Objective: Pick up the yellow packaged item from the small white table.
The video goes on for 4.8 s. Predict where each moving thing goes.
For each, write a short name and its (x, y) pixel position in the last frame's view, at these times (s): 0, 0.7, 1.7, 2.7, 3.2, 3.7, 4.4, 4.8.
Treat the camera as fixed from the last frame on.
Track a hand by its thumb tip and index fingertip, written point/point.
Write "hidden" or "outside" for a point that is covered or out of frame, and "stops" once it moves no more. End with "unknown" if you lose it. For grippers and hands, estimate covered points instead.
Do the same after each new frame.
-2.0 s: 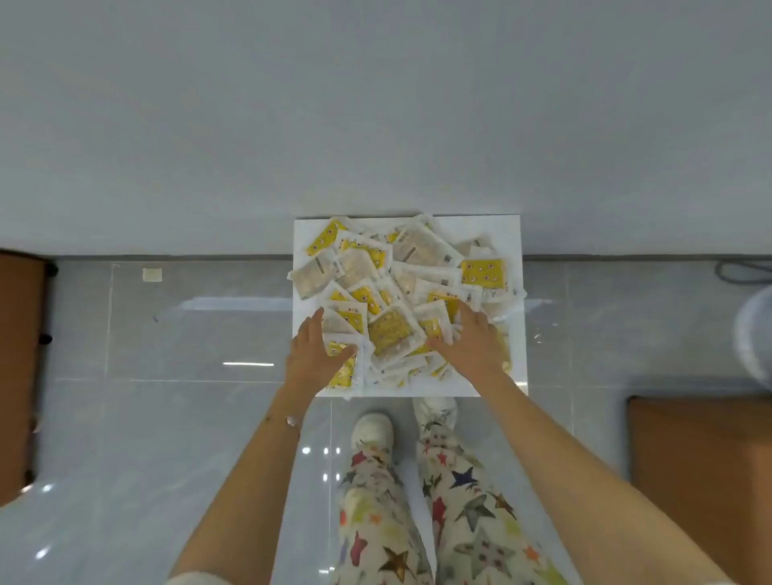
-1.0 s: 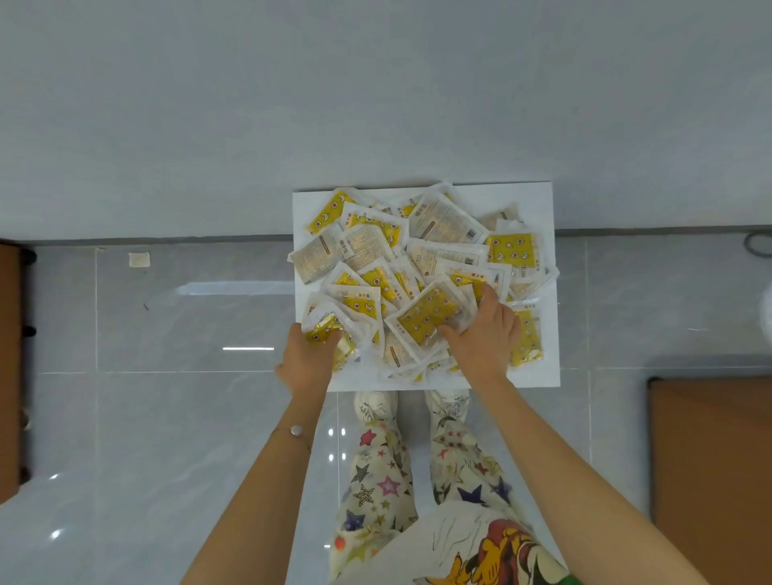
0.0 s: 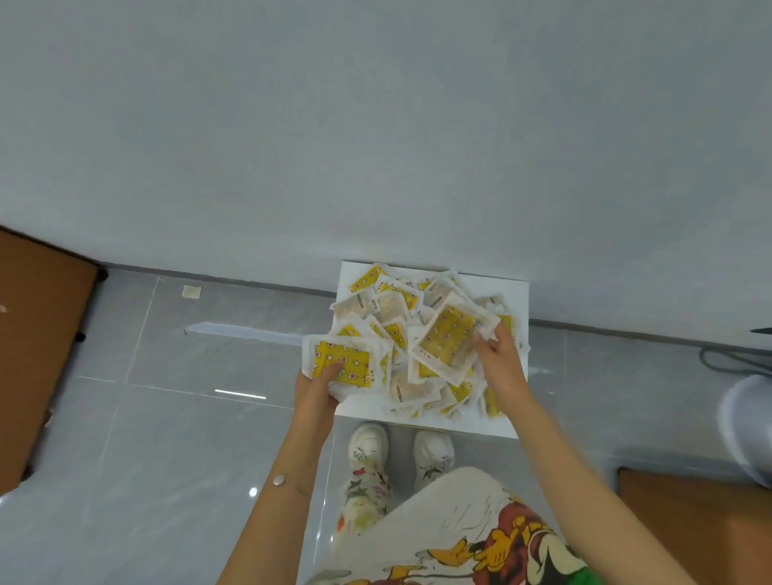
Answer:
yellow snack packets: (341, 363) outside outside outside outside outside outside outside
yellow snack packets: (449, 337) (110, 448) outside outside outside outside stops
left hand: (345, 368)/(340, 352) outside outside outside outside outside outside outside
right hand: (475, 333)/(474, 316) (134, 427)/(135, 392) outside outside outside outside outside outside

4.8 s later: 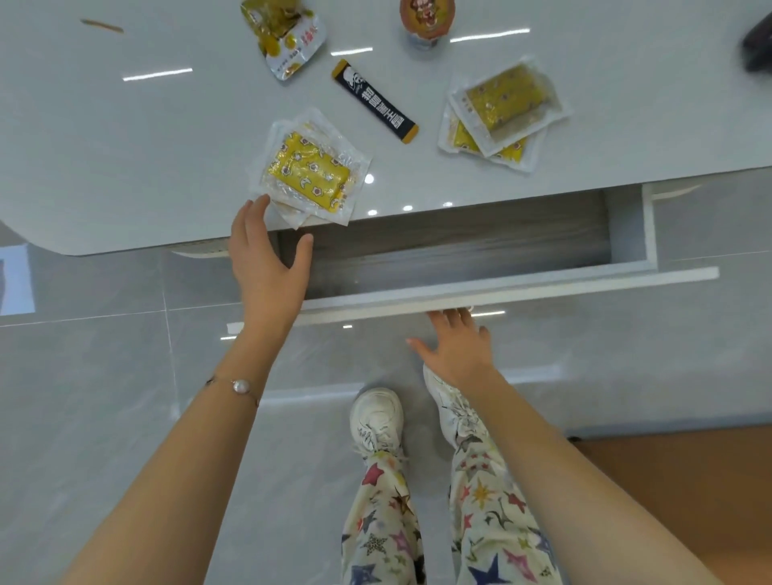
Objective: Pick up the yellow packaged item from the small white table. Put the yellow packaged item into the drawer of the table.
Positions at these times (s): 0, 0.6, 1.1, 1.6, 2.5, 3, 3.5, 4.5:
yellow snack packets: (311, 170) (311, 170) (312, 168) (320, 171) (326, 281) (327, 284) (327, 284) hidden
yellow snack packets: (503, 111) (503, 111) (494, 100) (481, 110) (402, 259) (395, 261) (395, 261) hidden
left hand: (307, 234)/(266, 198) (306, 215)/(258, 187) (314, 184)/(242, 159) (320, 191)/(288, 177) (322, 288)/(293, 273) (307, 256)/(285, 220) unknown
right hand: (411, 337)/(429, 305) (423, 329)/(428, 305) (493, 110)/(529, 72) (476, 140)/(510, 90) (419, 268)/(413, 236) (428, 244)/(436, 194) unknown

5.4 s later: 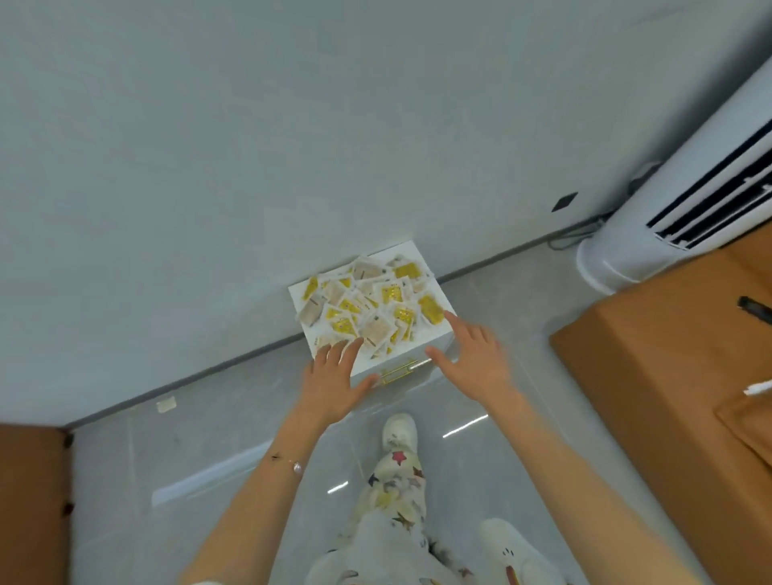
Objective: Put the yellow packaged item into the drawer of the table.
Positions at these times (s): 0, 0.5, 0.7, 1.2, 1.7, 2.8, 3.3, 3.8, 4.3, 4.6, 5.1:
yellow snack packets, pale back showing: hidden (342, 306) (342, 306) (342, 306) (344, 311) (328, 299) (299, 312) (189, 463) outside outside outside
yellow snack packets: hidden hidden (402, 309) (402, 309) (408, 310) (396, 277) (350, 287) (250, 370) (86, 573) outside outside
left hand: (374, 373)/(358, 336) (369, 293)/(347, 277) (360, 305)/(333, 296) (340, 347)/(311, 327) (345, 344)/(320, 334) (327, 327)/(320, 327) (301, 338)/(293, 337) (207, 475)/(190, 483) outside outside outside
right hand: (429, 343)/(449, 308) (421, 282)/(433, 262) (411, 292)/(420, 274) (410, 311)/(424, 288) (410, 315)/(418, 295) (409, 271)/(411, 262) (357, 275)/(353, 260) (248, 350)/(232, 334) (71, 548)/(41, 532) outside outside

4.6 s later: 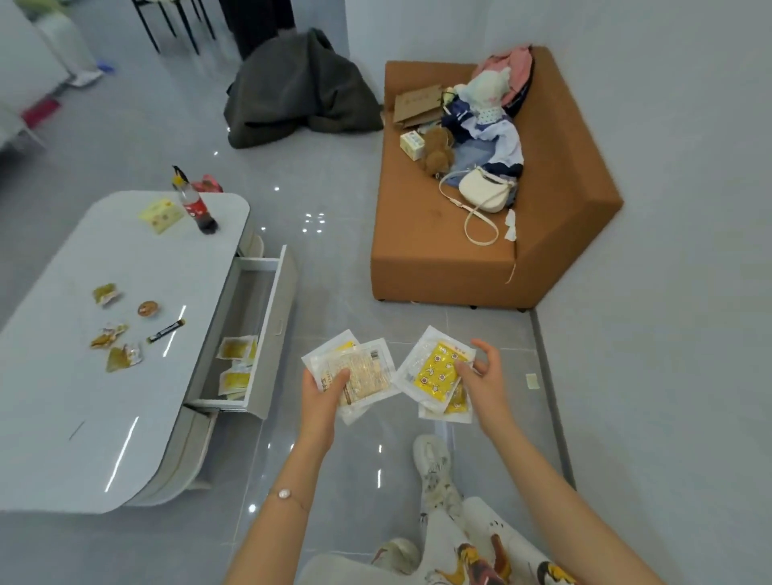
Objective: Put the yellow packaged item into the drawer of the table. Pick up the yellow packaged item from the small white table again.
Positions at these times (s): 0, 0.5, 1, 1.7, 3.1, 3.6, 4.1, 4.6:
yellow snack packets, pale back showing: (353, 374) (299, 290) (232, 284) (196, 292) (231, 359) (231, 359) hidden hidden
yellow snack packets: (438, 373) (363, 273) (295, 246) (232, 245) (240, 315) (240, 315) hidden hidden
left hand: (348, 372)/(333, 356) (292, 299)/(263, 299) (227, 297)/(199, 311) (199, 301)/(188, 312) (157, 310)/(138, 332) (121, 315)/(86, 378) (254, 500)/outside outside
right hand: (456, 361)/(469, 343) (372, 257)/(373, 240) (300, 229)/(301, 220) (231, 231)/(228, 225) (164, 271)/(153, 266) (86, 282)/(33, 286) (153, 488)/(65, 546) outside

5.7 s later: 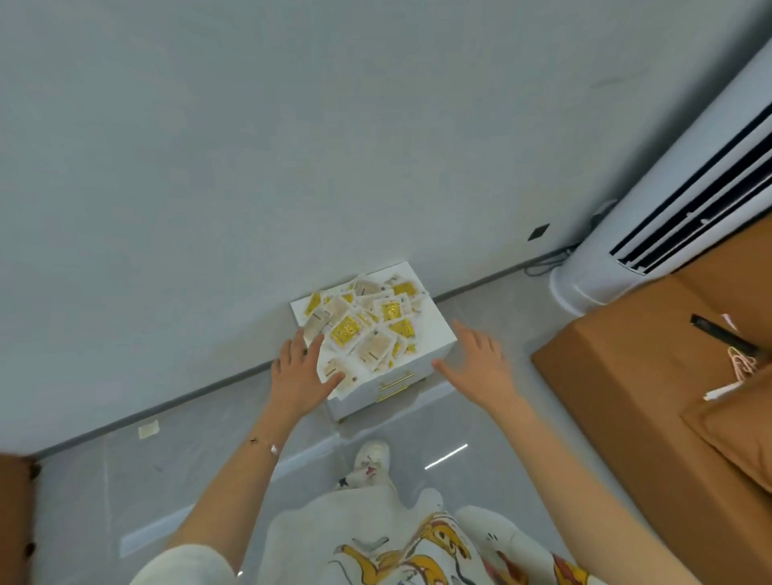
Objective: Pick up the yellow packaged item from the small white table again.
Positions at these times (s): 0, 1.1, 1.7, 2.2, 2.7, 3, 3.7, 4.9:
yellow snack packets, pale back showing: (340, 375) (340, 375) (333, 377) (368, 347) (380, 343) (382, 340) (264, 411) outside
yellow snack packets: (403, 328) (403, 328) (404, 327) (408, 315) (419, 319) (411, 312) (304, 342) outside
left hand: (342, 371)/(319, 333) (357, 363)/(327, 356) (337, 384)/(332, 387) (366, 351)/(365, 352) (376, 349)/(372, 353) (379, 347)/(365, 343) (261, 420)/(247, 426) outside
right hand: (435, 356)/(459, 316) (398, 315)/(408, 295) (407, 326)/(414, 320) (414, 310)/(417, 309) (424, 313)/(425, 309) (415, 303)/(415, 300) (301, 326)/(298, 313) outside

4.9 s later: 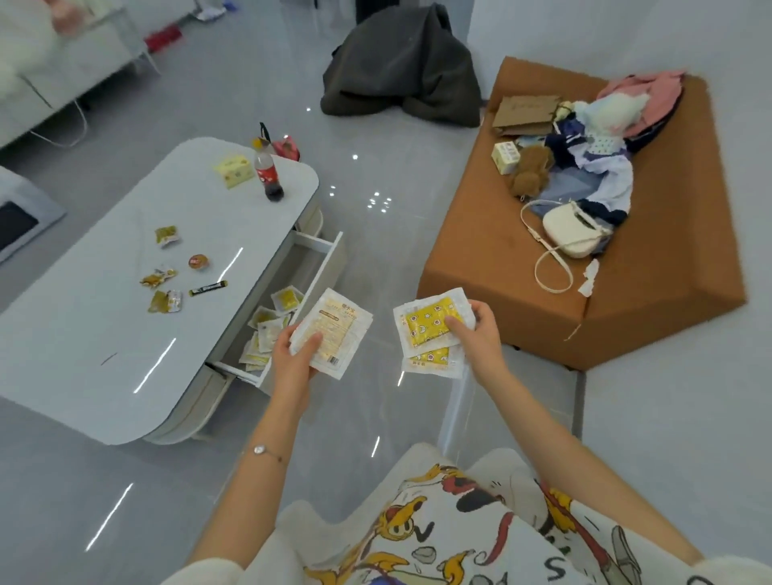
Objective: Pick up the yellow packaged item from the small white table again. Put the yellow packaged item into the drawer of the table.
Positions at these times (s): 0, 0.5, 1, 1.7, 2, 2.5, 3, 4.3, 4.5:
yellow snack packets, pale back showing: (330, 332) (304, 281) (255, 257) (259, 323) (267, 333) (263, 329) (263, 329) hidden hidden
yellow snack packets: (434, 329) (388, 241) (323, 202) (290, 276) (290, 294) (278, 293) (278, 293) hidden hidden
left hand: (321, 336)/(308, 325) (297, 285)/(282, 285) (251, 263)/(242, 267) (259, 331)/(252, 337) (265, 342)/(257, 348) (236, 314)/(224, 320) (198, 268)/(177, 291) outside outside
right hand: (446, 320)/(459, 306) (393, 226)/(401, 218) (325, 191)/(329, 184) (291, 270)/(292, 267) (293, 290)/(292, 287) (256, 278)/(251, 272) (196, 241)/(173, 232) outside outside

